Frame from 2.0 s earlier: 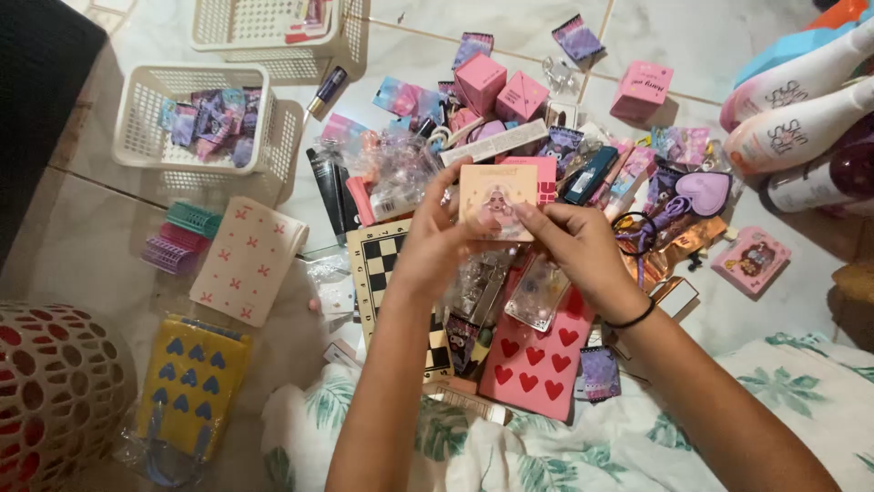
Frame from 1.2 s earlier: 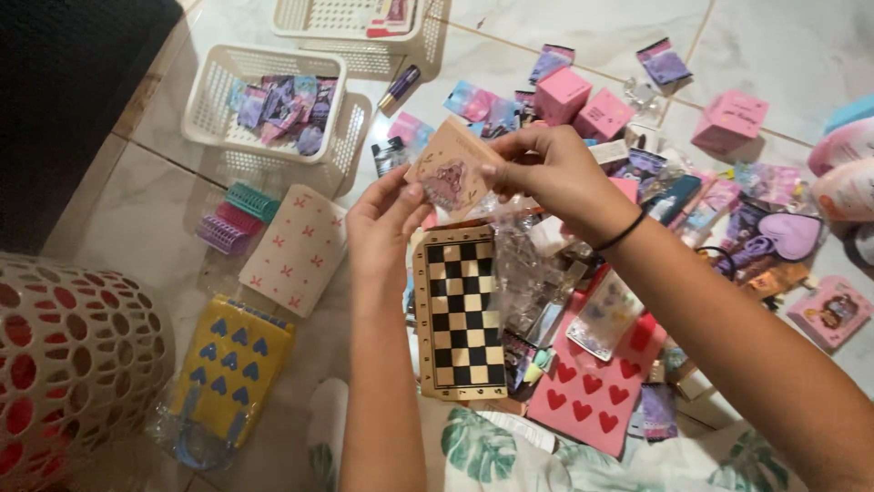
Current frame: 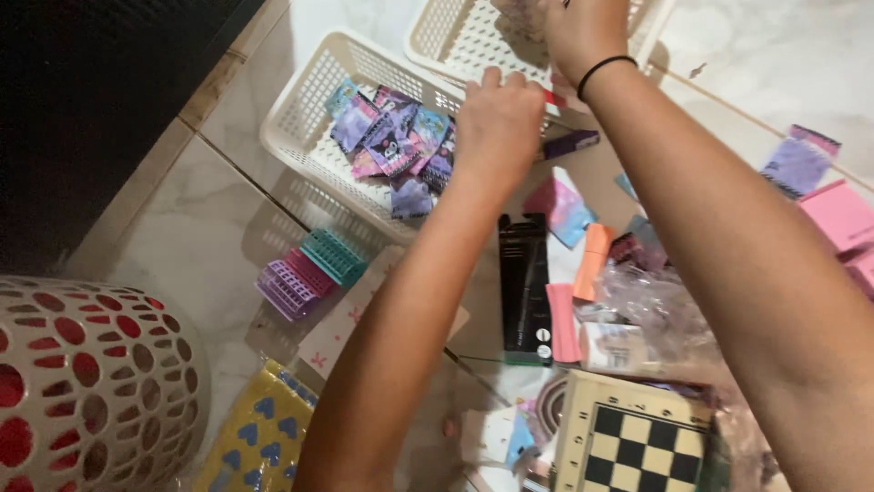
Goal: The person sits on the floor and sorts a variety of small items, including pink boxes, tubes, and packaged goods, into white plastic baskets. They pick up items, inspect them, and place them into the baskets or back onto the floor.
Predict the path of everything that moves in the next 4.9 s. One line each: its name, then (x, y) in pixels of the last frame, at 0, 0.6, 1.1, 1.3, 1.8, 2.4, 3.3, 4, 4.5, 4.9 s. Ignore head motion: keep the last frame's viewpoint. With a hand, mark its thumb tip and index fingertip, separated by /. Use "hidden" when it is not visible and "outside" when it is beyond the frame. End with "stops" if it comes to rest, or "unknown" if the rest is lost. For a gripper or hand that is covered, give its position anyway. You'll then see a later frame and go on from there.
peach illustrated flat box: (522, 19) (511, 12) outside stops
pink Chu Chii box: (812, 404) (812, 404) (812, 404) (812, 404) (831, 401) (857, 398) outside outside outside outside
crumpled clear plastic wrap: (655, 312) (655, 312) (670, 329) (789, 331) (818, 321) (861, 308) hidden outside stops
left hand: (526, 109)/(528, 106) (525, 119)/(528, 115) (614, 176)/(628, 127) (767, 300)/(778, 267) outside (791, 326)/(816, 289) (850, 348)/(803, 368) outside outside outside/(818, 419)
right hand: outside (551, 17)/outside (791, 150)/(778, 129) (852, 275)/(827, 258) (733, 437)/(732, 384) (831, 442)/outside outside outside outside outside

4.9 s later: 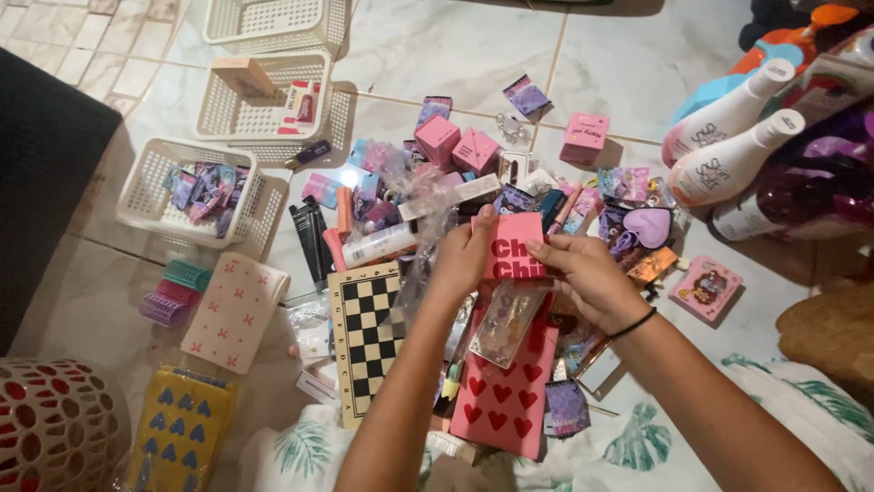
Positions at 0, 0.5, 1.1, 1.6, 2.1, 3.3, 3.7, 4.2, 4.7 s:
pink Chu Chii box: (516, 246) (580, 113) (611, 78) stops
pink Marry Me cube box: (437, 138) (437, 138) (437, 138) (437, 138) hidden (427, 167) (458, 194) (544, 222) (551, 187)
left hand: (491, 212)/(494, 245) (569, 128)/(552, 104) (560, 110)/(558, 58) (522, 126)/(499, 137) (470, 135)/(462, 127) (427, 163)/(429, 176) (428, 168)/(455, 215) (553, 233)/(529, 195) (526, 191)/(532, 169)
right hand: (534, 243)/(522, 248) (617, 205)/(610, 185) (618, 190)/(610, 183) (595, 199)/(597, 191) (571, 219)/(592, 158) (579, 205)/(574, 188) (538, 195)/(524, 193) (579, 195)/(545, 203) (533, 228)/(554, 151)

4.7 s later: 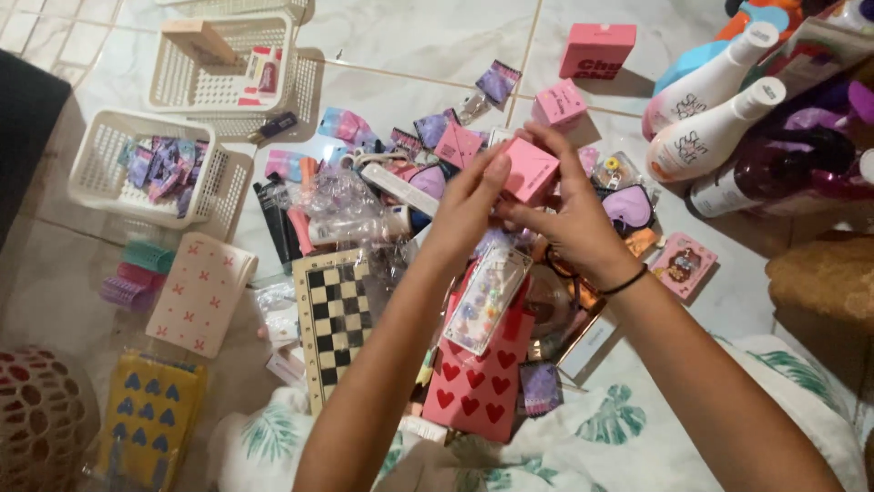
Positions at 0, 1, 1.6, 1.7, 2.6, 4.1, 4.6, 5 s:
pink Marry Me cube box: (526, 169) (520, 179) (526, 183) (531, 182) (526, 183) (546, 180) (537, 173) (538, 173)
pink Marry Me cube box: (459, 144) (459, 144) (459, 144) (460, 144) (473, 147) (507, 160) (496, 153) (494, 160)
left hand: (500, 173)/(508, 148) (521, 218)/(522, 149) (512, 210)/(508, 159) (491, 184)/(476, 136) (497, 180)/(465, 120) (500, 196)/(501, 123) (488, 194)/(490, 122) (489, 198)/(488, 130)
right hand: (505, 214)/(528, 131) (534, 219)/(524, 153) (520, 221)/(519, 165) (524, 220)/(530, 166) (530, 220)/(518, 157) (520, 219)/(530, 142) (533, 208)/(533, 139) (529, 210)/(529, 145)

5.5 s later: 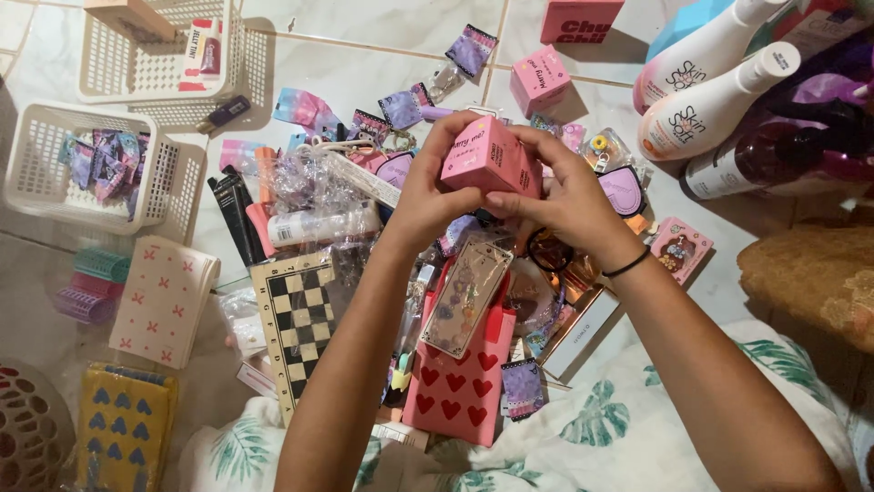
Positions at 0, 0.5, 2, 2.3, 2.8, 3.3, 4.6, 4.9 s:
pink Marry Me cube box: (529, 175) (543, 164) (623, 141) (617, 143) (586, 140) (576, 116) (580, 96) (588, 86)
pink Marry Me cube box: (485, 157) (497, 140) (593, 117) (586, 122) (550, 119) (602, 48) (634, 32) (647, 24)
pink Marry Me cube box: (541, 81) (541, 81) (541, 81) (541, 75) (508, 79) (485, 112) (482, 170) (486, 181)
left hand: (478, 195)/(481, 123) (479, 186)/(475, 94) (517, 126)/(490, 90) (532, 108)/(515, 62) (484, 103)/(486, 73) (464, 133)/(471, 96) (445, 139)/(483, 147) (459, 152)/(497, 157)
right hand: (494, 199)/(500, 130) (499, 185)/(527, 117) (580, 150)/(626, 109) (578, 160)/(619, 120) (555, 163)/(569, 111) (588, 112)/(612, 44) (640, 73)/(593, 58) (657, 73)/(599, 56)

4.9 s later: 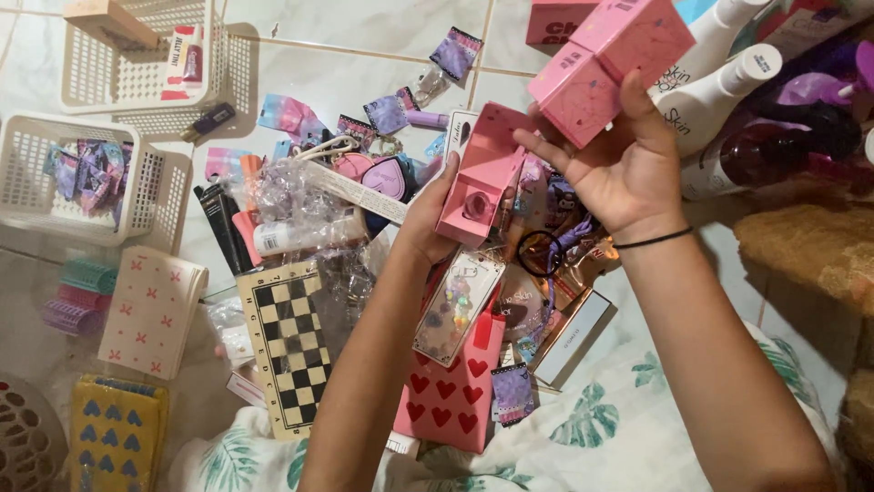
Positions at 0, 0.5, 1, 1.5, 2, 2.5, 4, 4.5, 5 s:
pink Marry Me cube box: (576, 94) (580, 100) (562, 121) (527, 182) (526, 177) (533, 173) (519, 164) (525, 157) (530, 173)
pink Marry Me cube box: (634, 33) (637, 39) (604, 58) (511, 136) (489, 144) (494, 147) (467, 169) (471, 163) (494, 144)
pink Marry Me cube box: (477, 187) (474, 182) (479, 167) (438, 172) (433, 211) stops
left hand: (449, 158)/(487, 162) (439, 149)/(504, 159) (466, 161)/(476, 147) (488, 194)/(441, 94) (485, 175)/(470, 115) (517, 190)/(474, 98) (433, 62)/(422, 131) (407, 81)/(434, 121) (485, 165)/(491, 106)
right hand: (645, 81)/(586, 63) (641, 86)/(591, 67) (594, 104)/(600, 62) (530, 186)/(520, 124) (526, 192)/(515, 136) (521, 160)/(512, 136) (507, 215)/(494, 155) (517, 217)/(501, 147) (534, 176)/(523, 131)

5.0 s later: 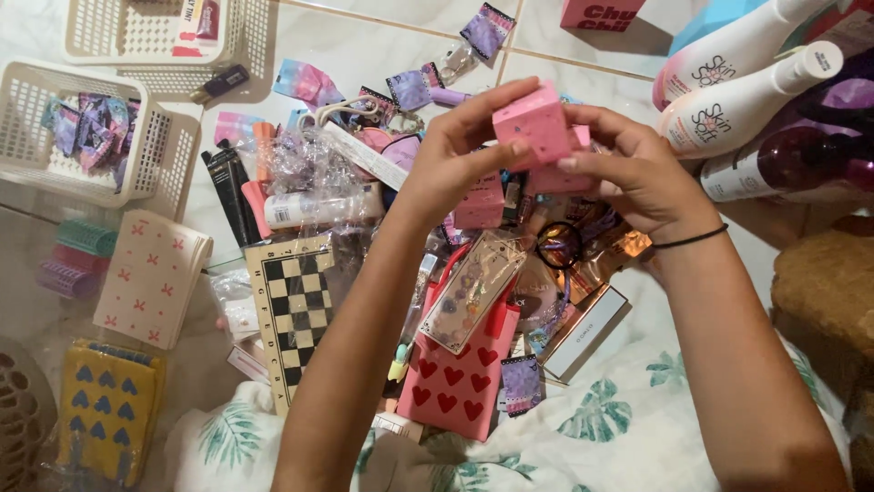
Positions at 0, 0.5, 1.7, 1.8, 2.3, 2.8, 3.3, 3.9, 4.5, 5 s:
pink Marry Me cube box: (563, 161) (588, 98) (601, 169) (602, 170) (596, 133) (588, 106) (551, 130) (564, 140) (568, 155) (557, 163)
pink Marry Me cube box: (531, 127) (491, 194) (549, 239) (549, 239) (553, 226) (492, 191) (483, 89) (522, 115) (557, 100) (541, 127)
pink Marry Me cube box: (479, 202) (479, 202) (479, 202) (479, 202) (479, 202) (479, 202) (479, 202) (481, 191) (482, 184) (472, 120)
left hand: (523, 149)/(532, 86) (513, 147)/(499, 105) (578, 230)/(572, 159) (577, 232)/(575, 159) (574, 205)/(556, 138) (491, 154)/(490, 124) (499, 106)/(455, 55) (534, 156)/(498, 81) (496, 222)/(471, 115) (484, 158)/(451, 78)
right hand: (569, 164)/(558, 117) (605, 108)/(601, 77) (684, 70)/(629, 100) (684, 68)/(629, 97) (650, 114)/(621, 85) (578, 166)/(611, 45) (552, 175)/(559, 97) (558, 186)/(555, 86) (564, 143)/(573, 97) (558, 183)/(554, 107)

